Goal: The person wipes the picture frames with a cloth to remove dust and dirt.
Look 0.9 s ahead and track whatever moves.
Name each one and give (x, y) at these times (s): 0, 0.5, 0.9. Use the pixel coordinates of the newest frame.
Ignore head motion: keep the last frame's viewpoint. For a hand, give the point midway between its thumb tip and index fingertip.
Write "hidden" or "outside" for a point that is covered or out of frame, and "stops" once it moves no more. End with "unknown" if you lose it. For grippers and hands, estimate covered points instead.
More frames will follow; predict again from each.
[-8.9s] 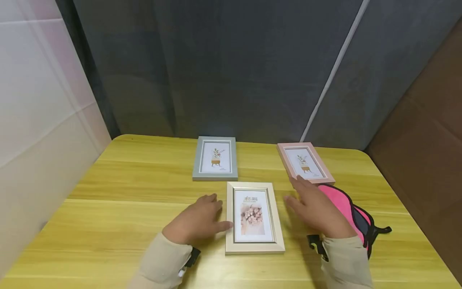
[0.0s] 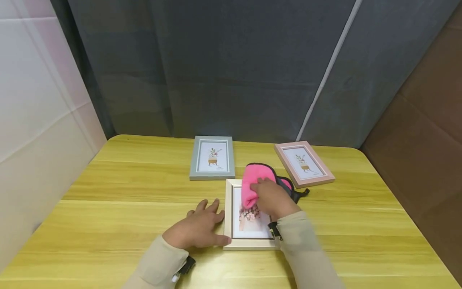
pink and gray cleaning cloth: (264, 182) (248, 189) (246, 226)
right hand: (244, 191) (235, 197) (230, 238)

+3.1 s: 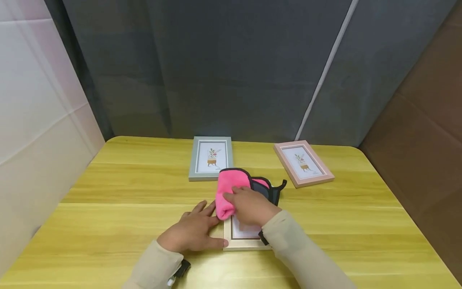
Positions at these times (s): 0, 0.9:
pink and gray cleaning cloth: (242, 189) (242, 200)

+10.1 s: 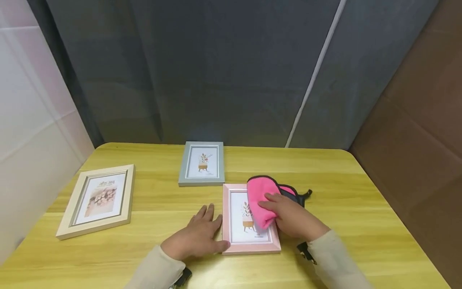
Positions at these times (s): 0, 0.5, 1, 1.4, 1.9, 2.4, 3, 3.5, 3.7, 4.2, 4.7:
pink and gray cleaning cloth: (270, 199) (271, 217) (271, 208) (270, 211) (272, 228) (268, 198) (265, 220) (264, 191) (280, 186) (255, 186) (273, 183)
right hand: (256, 209) (258, 230) (260, 218) (259, 223) (258, 238) (255, 212) (252, 235) (253, 200) (265, 191) (234, 196) (252, 191)

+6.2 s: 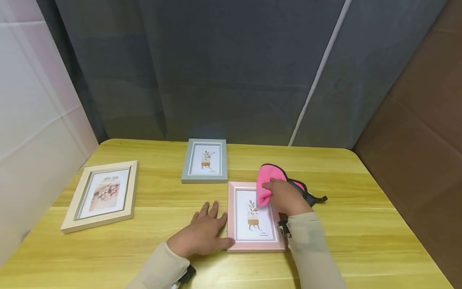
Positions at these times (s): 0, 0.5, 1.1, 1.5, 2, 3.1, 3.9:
pink and gray cleaning cloth: (276, 182) (261, 185) (252, 188) (250, 191) (248, 223) (248, 208) (251, 222)
right hand: (252, 190) (242, 195) (232, 201) (235, 199) (227, 234) (229, 220) (230, 237)

